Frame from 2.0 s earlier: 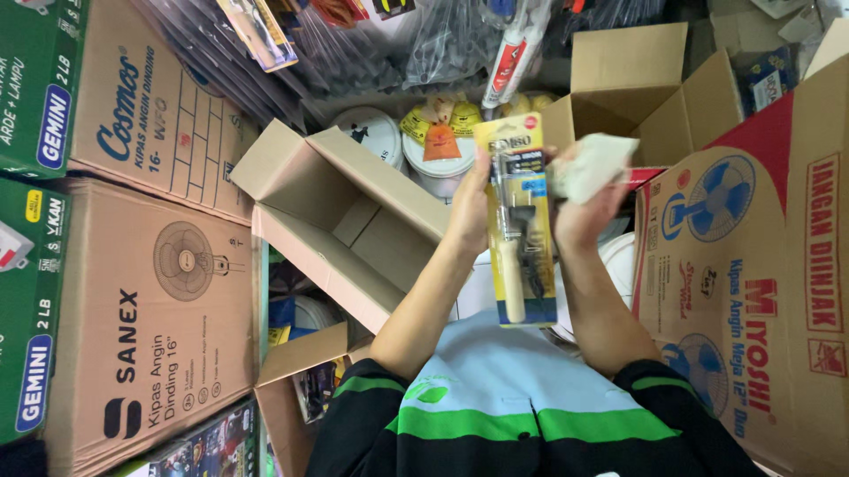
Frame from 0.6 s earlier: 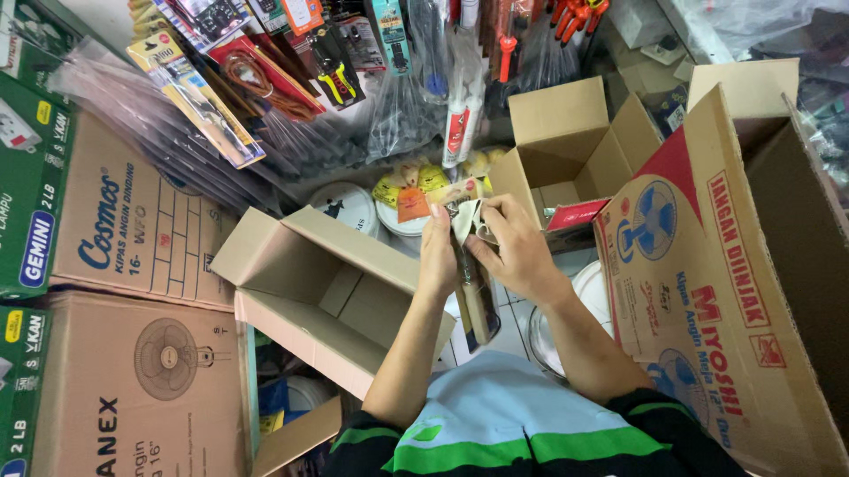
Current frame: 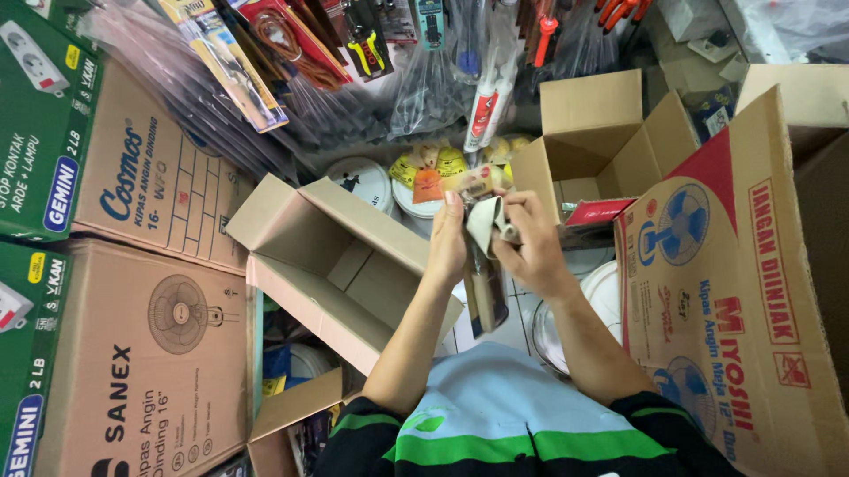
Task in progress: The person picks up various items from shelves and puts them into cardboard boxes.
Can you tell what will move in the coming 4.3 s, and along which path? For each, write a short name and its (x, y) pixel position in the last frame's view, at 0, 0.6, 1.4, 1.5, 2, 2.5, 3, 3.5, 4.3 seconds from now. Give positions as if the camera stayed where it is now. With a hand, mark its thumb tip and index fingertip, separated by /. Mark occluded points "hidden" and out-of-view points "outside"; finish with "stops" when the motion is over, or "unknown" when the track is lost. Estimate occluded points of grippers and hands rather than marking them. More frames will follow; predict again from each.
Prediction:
soldering iron in yellow blister pack: (480, 254) (445, 224) (457, 223) (440, 202) (454, 199) (458, 208) (442, 208) (452, 211) (389, 203)
pale wiping cloth: (490, 223) (496, 256) (477, 247) (478, 264) (482, 238) (477, 258) (488, 244) (490, 244) (536, 260)
left hand: (450, 193)/(492, 189) (388, 173)/(450, 163) (418, 168)/(423, 135) (397, 154)/(401, 118) (414, 161)/(431, 123) (425, 180)/(453, 144) (392, 184)/(404, 135) (405, 191)/(423, 139) (302, 189)/(311, 140)
right hand: (499, 230)/(497, 214) (506, 272)/(499, 247) (484, 263)/(469, 239) (490, 277)/(473, 253) (484, 254)/(472, 232) (490, 263)/(480, 242) (497, 260)/(489, 236) (502, 256)/(488, 233) (539, 267)/(528, 250)

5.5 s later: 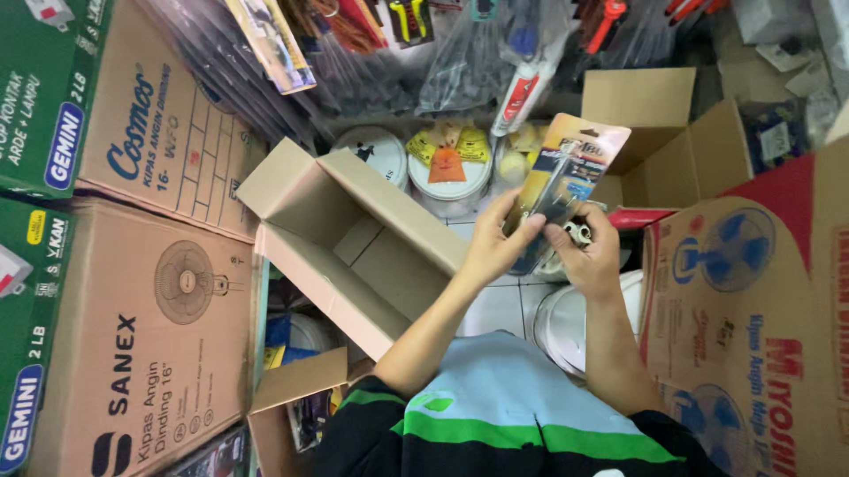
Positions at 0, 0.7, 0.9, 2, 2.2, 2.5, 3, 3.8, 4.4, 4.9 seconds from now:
soldering iron in yellow blister pack: (560, 188) (404, 152) (364, 121) (213, 18) (219, 16) (217, 10) (216, 11) outside outside outside
pale wiping cloth: (576, 233) (446, 206) (416, 182) (294, 82) (291, 70) (291, 61) (291, 61) (288, 50) (291, 55) (292, 64)
left hand: (536, 219)/(531, 196) (419, 177)/(419, 171) (388, 175)/(371, 151) (283, 100)/(237, 71) (280, 90)/(240, 63) (278, 81)/(239, 52) (277, 84)/(243, 61) outside (271, 6)/outside (266, 15)/outside
right hand: (548, 229)/(558, 216) (430, 207)/(437, 158) (401, 181)/(401, 131) (277, 84)/(266, 31) (275, 73)/(263, 20) (271, 63)/(262, 11) (271, 64)/(262, 19) (277, 57)/(265, 11) (284, 64)/(270, 10) (284, 78)/(270, 21)

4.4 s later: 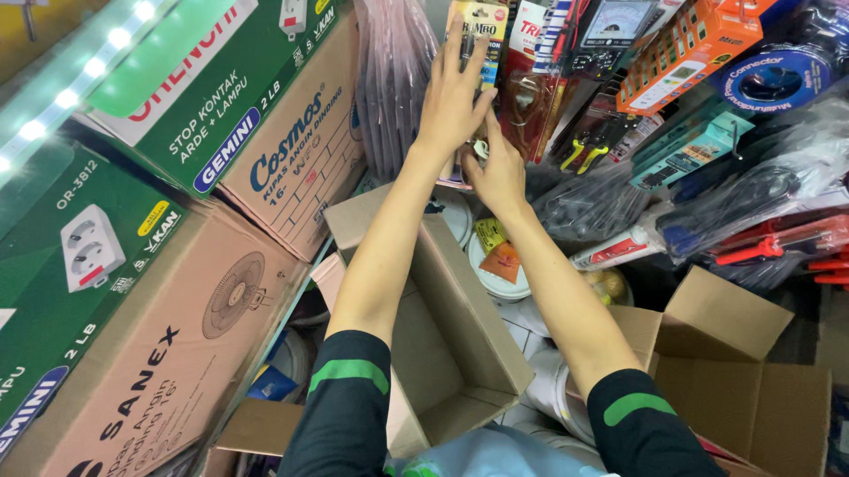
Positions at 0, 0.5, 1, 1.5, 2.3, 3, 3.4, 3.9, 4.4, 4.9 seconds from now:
soldering iron in yellow blister pack: (475, 80) (475, 82) (457, 90) (452, 98) hidden hidden hidden hidden hidden hidden
pale wiping cloth: (479, 150) (473, 156) (470, 165) (489, 187) (435, 418) outside outside outside outside outside
left hand: (489, 92)/(483, 34) (481, 99)/(474, 47) (464, 137)/(451, 81) (442, 174)/(411, 127) (438, 423)/(442, 391) outside outside outside outside outside
right hand: (466, 151)/(490, 102) (456, 162)/(482, 109) (455, 166)/(477, 116) (476, 174)/(502, 141) (445, 430)/(443, 393) outside outside outside outside outside

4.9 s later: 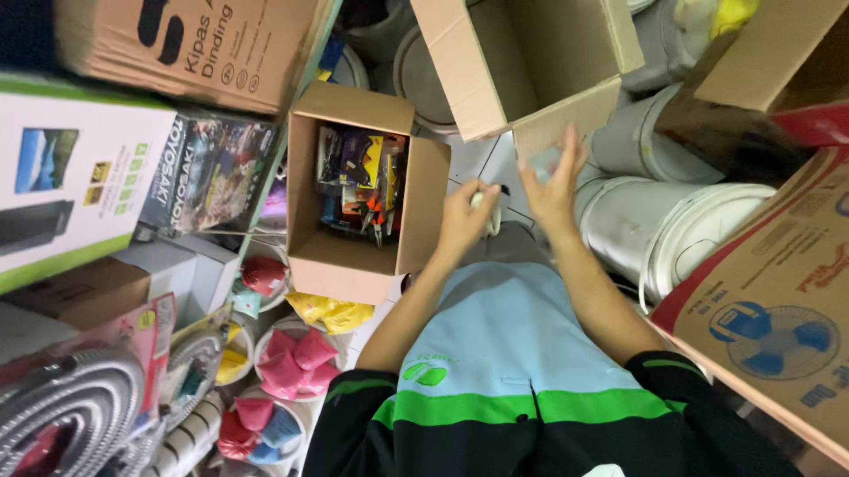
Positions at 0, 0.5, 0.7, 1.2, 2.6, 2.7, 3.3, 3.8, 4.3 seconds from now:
pale wiping cloth: (486, 207) (486, 122) (488, 109) (531, 149) (498, 167) (497, 166) (521, 173) (467, 205) (306, 256)
long empty cardboard box: (528, 53) (516, 23) (520, 6) (605, 41) (596, 116) (593, 117) (594, 94) stops
left hand: (497, 190)/(491, 201) (495, 91)/(453, 69) (493, 81)/(468, 68) (540, 121)/(521, 87) (532, 168)/(524, 157) (532, 167)/(525, 154) (524, 170)/(519, 155) (463, 193)/(459, 185) (320, 206)/(292, 198)
right hand: (521, 161)/(573, 122) (587, 35)/(597, 32) (598, 34)/(611, 24) (646, 115)/(654, 124) (610, 150)/(612, 158) (606, 152)/(607, 161) (590, 154)/(620, 140) (472, 173)/(467, 158) (403, 217)/(426, 208)

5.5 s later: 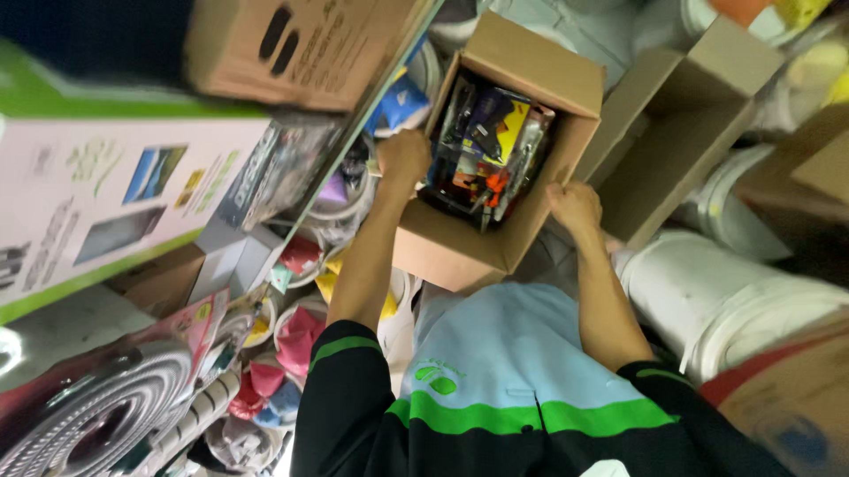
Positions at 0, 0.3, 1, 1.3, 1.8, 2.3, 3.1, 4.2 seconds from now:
pale wiping cloth: (447, 160) (470, 140) (524, 132) (554, 128) (615, 120) (640, 141) (667, 98) (610, 129)
small cardboard box of tools: (491, 156) (539, 111) (550, 90) (582, 70) (566, 79) stops
left hand: (425, 144)/(420, 152) (485, 94)/(474, 103) (508, 49)/(492, 54) (553, 31)/(533, 29) (634, 92)/(619, 95) (655, 113)/(648, 115) (685, 76)/(680, 72) (578, 119)/(571, 105)
right hand: (552, 184)/(561, 199) (611, 126)/(614, 143) (627, 86)/(628, 105) (677, 58)/(677, 81) (634, 106)/(633, 107) (648, 140)/(649, 129) (667, 91)/(665, 85) (614, 114)/(610, 108)

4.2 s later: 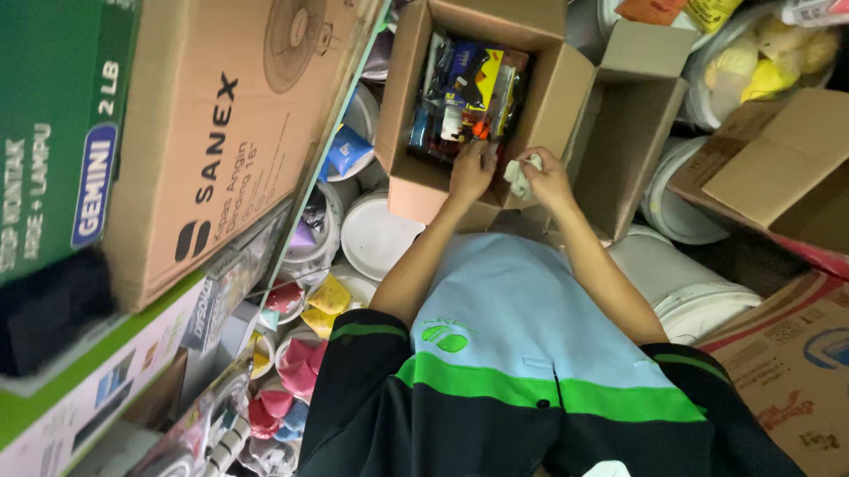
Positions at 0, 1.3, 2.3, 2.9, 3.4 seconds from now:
pale wiping cloth: (521, 175) (589, 160) (771, 162) (670, 201) (718, 205)
glue gun in blue-yellow pack: (472, 74) (517, 116) (556, 146) (545, 188) (572, 183)
left hand: (496, 154)/(488, 138) (505, 158)/(506, 134) (583, 176)/(600, 120) (590, 198)/(603, 171) (617, 207)/(648, 166)
right hand: (523, 160)/(518, 153) (569, 164)/(563, 144) (763, 159)/(801, 152) (665, 205)/(671, 183) (715, 205)/(724, 186)

